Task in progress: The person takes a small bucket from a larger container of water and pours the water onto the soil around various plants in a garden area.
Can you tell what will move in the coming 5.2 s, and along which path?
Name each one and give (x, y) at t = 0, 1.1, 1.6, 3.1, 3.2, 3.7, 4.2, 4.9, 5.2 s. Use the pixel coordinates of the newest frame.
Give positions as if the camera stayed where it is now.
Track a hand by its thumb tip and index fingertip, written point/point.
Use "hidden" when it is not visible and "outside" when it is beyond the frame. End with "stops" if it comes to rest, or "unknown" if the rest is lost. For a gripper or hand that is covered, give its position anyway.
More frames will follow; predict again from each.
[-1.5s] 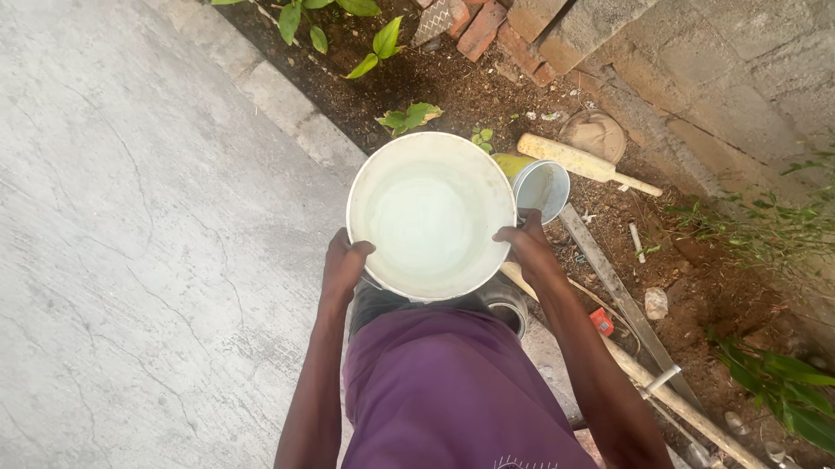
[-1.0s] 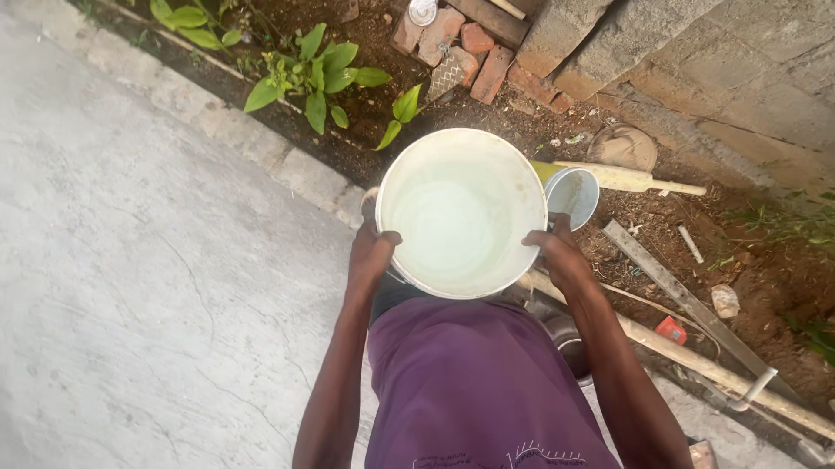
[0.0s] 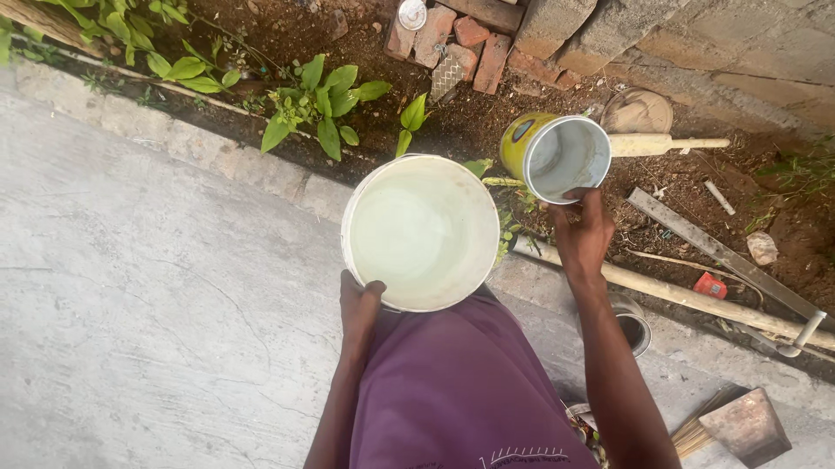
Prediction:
large white plastic bucket: (420, 233) (356, 211) (348, 192) (358, 204) stops
small yellow bucket: (556, 156) (357, 217) (377, 200) (504, 258) stops
left hand: (379, 285)/(369, 269) (305, 255)/(303, 239) (304, 232)/(299, 222) (322, 246)/(310, 238) stops
right hand: (551, 200)/(569, 193) (352, 216)/(372, 209) (384, 239)/(395, 227) (499, 275)/(513, 263) (499, 274)/(514, 263) (501, 274)/(517, 264) (507, 273)/(523, 263) (506, 269)/(521, 261) (501, 270)/(515, 262)

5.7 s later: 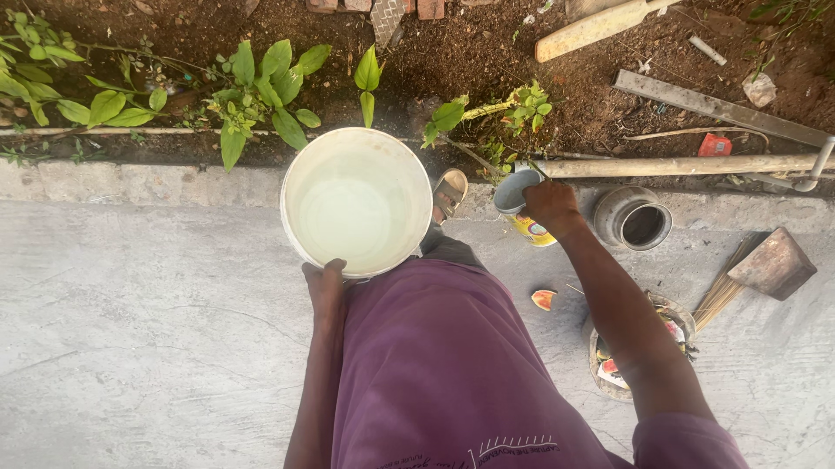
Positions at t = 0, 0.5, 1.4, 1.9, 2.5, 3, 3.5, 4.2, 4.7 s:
large white plastic bucket: (356, 202) (355, 204) (357, 206) (367, 204) (388, 230) (365, 227) (286, 201) (228, 201) (232, 200)
small yellow bucket: (524, 207) (526, 210) (532, 219) (464, 159) (371, 233) (362, 219) (297, 193) (253, 172) (374, 132)
left hand: (341, 259)/(324, 259) (341, 262)/(324, 260) (343, 265)/(325, 261) (353, 263)/(339, 259) (373, 291)/(356, 285) (348, 290)/(328, 289) (256, 262)/(244, 257) (219, 260)/(217, 258) (223, 262)/(222, 259)
right hand: (520, 218)/(533, 204) (517, 218)/(529, 204) (516, 221)/(535, 203) (485, 206)/(492, 190) (377, 226)/(390, 214) (368, 219)/(383, 205) (322, 224)/(325, 210) (288, 210)/(290, 194) (395, 161)/(400, 150)

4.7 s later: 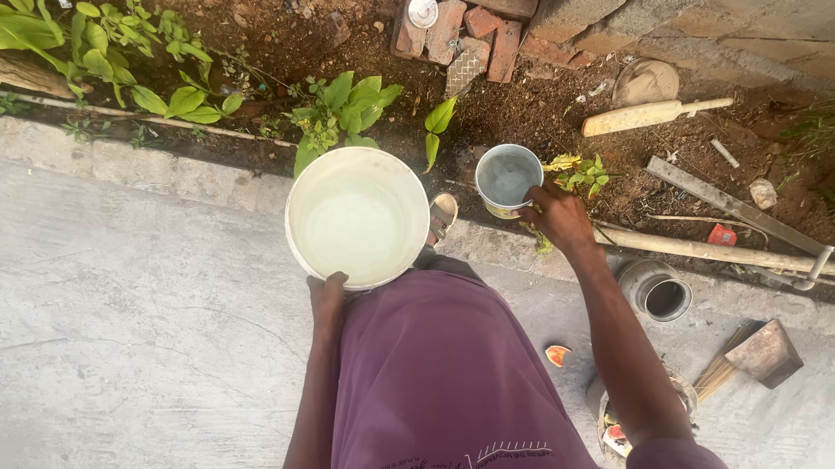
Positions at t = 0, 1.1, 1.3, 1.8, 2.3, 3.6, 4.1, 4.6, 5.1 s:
small yellow bucket: (509, 181) (527, 193) (527, 192) (529, 190) (527, 192) (502, 185) (496, 174) (495, 167) (492, 162)
right hand: (524, 210)/(528, 202) (526, 202)/(538, 191) (526, 202)/(539, 189) (525, 198)/(539, 183) (521, 200)/(536, 185) (496, 190)/(507, 175) (488, 177)/(499, 160) (485, 169)/(499, 153) (481, 161)/(495, 145)

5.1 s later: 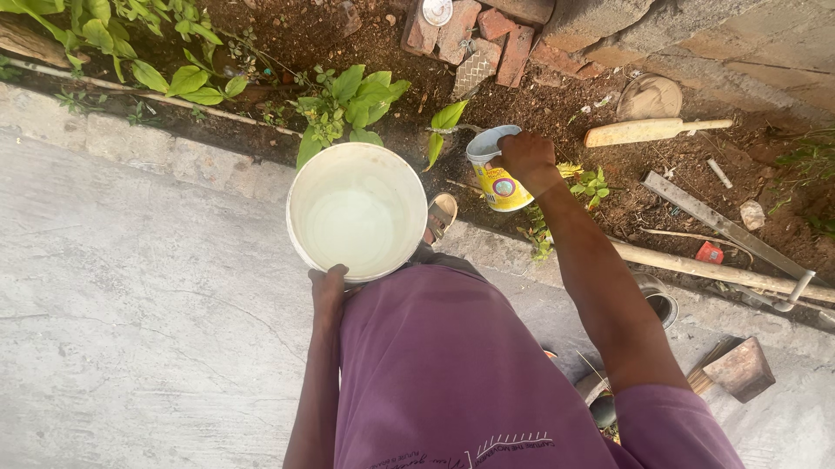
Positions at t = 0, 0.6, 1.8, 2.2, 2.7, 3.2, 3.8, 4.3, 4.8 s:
large white plastic bucket: (357, 212) (353, 208) (389, 199) (392, 202) stops
small yellow bucket: (501, 169) (500, 153) (513, 188) (519, 192) (517, 196) (499, 222) (497, 233) stops
left hand: (343, 266)/(326, 269) (340, 262)/(326, 265) (362, 244)/(342, 242) (366, 247)/(345, 244) (365, 249)/(346, 247) stops
right hand: (490, 168)/(505, 153) (490, 151)/(507, 136) (499, 184)/(518, 172) (504, 185)/(526, 174) (500, 188)/(521, 175) (484, 218)/(502, 205) (481, 224)/(499, 213) stops

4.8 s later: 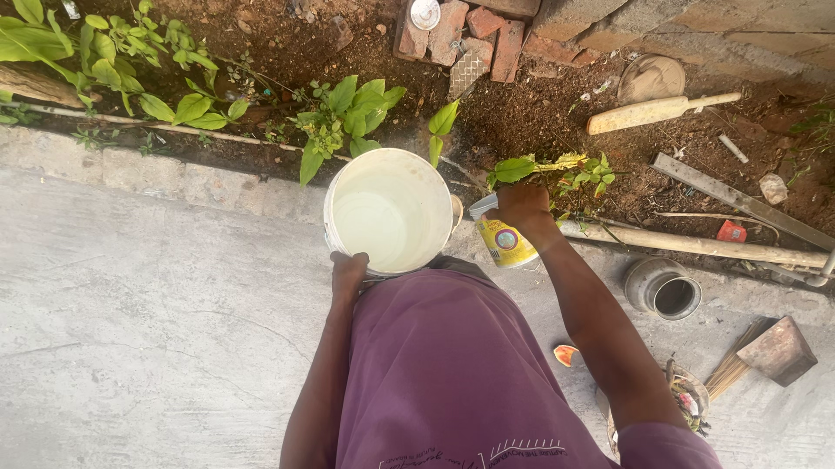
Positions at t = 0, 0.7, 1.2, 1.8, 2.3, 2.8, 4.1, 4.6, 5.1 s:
large white plastic bucket: (388, 211) (405, 211) (470, 226) (456, 246) (398, 251) (307, 228) (217, 188) (232, 190) (227, 192)
small yellow bucket: (504, 231) (425, 204) (448, 239) (434, 253) (397, 241) (320, 221) (327, 176) (336, 184) (339, 191)
left hand: (365, 257)/(348, 255) (380, 251)/(362, 251) (425, 269)/(408, 262) (418, 298)/(415, 280) (376, 315)/(362, 305) (280, 292)/(276, 281) (190, 241)/(192, 239) (199, 242)/(200, 239) (197, 247)/(208, 242)
right hand: (484, 220)/(505, 206) (446, 234)/(450, 221) (447, 228)/(460, 215) (439, 247)/(457, 242) (417, 269)/(425, 257) (343, 253)/(347, 240) (335, 204)/(345, 195) (341, 202)/(353, 194) (340, 206)/(354, 194)

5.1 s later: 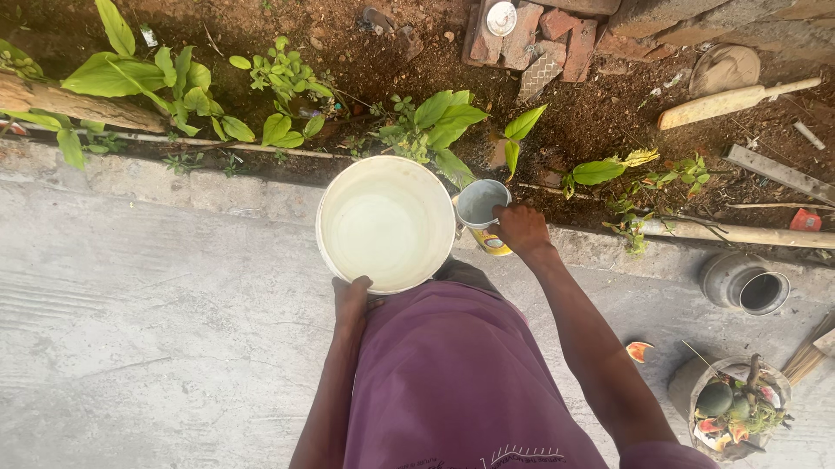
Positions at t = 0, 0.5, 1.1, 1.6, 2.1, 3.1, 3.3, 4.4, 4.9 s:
small yellow bucket: (485, 216) (486, 217) (486, 215) (485, 210) (485, 202) (471, 197) (470, 198) (487, 194) (486, 188)
left hand: (369, 280)/(367, 272) (366, 281)/(357, 274) (366, 284)/(363, 276) (365, 283)/(357, 275) (364, 281)/(357, 275) (360, 282)/(356, 277) (361, 282)/(360, 276) (362, 280)/(349, 278) (362, 280)/(350, 279)
right hand: (489, 231)/(500, 218) (487, 230)/(497, 218) (486, 226)/(496, 213) (484, 220)/(493, 206) (481, 210)/(493, 199) (469, 203)/(478, 191) (467, 203)/(476, 191) (476, 201)/(491, 184) (474, 194)/(491, 177)

